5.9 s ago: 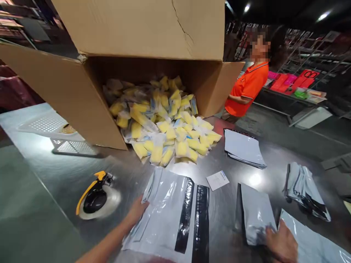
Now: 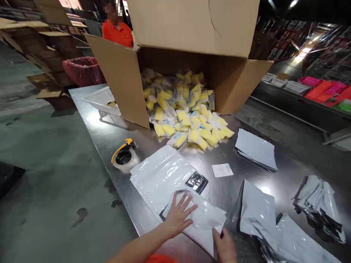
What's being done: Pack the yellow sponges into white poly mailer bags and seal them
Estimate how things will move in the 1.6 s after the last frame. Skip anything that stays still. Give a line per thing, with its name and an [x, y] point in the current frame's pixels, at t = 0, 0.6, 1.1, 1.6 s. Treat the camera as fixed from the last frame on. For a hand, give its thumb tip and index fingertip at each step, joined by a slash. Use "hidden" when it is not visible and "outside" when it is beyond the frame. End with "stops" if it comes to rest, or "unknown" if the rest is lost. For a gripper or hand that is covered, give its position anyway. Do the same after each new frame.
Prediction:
left hand: [192, 220]/[198, 206] [184, 200]/[185, 200] unknown
right hand: [216, 226]/[216, 231] [187, 189]/[185, 192] [185, 193]/[183, 197] [184, 194]/[183, 199]

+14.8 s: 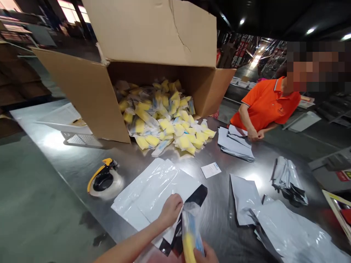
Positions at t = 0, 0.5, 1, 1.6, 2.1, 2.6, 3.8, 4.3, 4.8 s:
white poly mailer bag: [171, 199] [200, 207] [211, 212] [202, 216] [207, 206] [210, 227] [212, 236] [216, 232] [210, 228]
left hand: [181, 203]/[183, 208] [210, 234]/[211, 239] [177, 227]/[198, 213] [174, 227]/[191, 223] [187, 188]/[190, 186] unknown

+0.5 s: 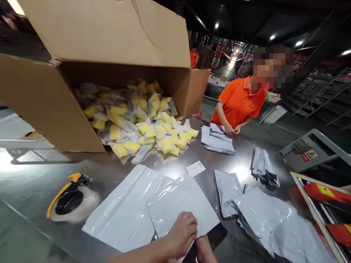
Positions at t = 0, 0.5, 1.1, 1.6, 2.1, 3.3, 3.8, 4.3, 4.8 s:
white poly mailer bag: [184, 210] [197, 213] [189, 218] [190, 207] [196, 228] [199, 237] [200, 232] [195, 229] [196, 229]
left hand: [194, 236]/[196, 241] [162, 236]/[183, 216] [159, 236]/[177, 228] [168, 193]/[172, 190] unknown

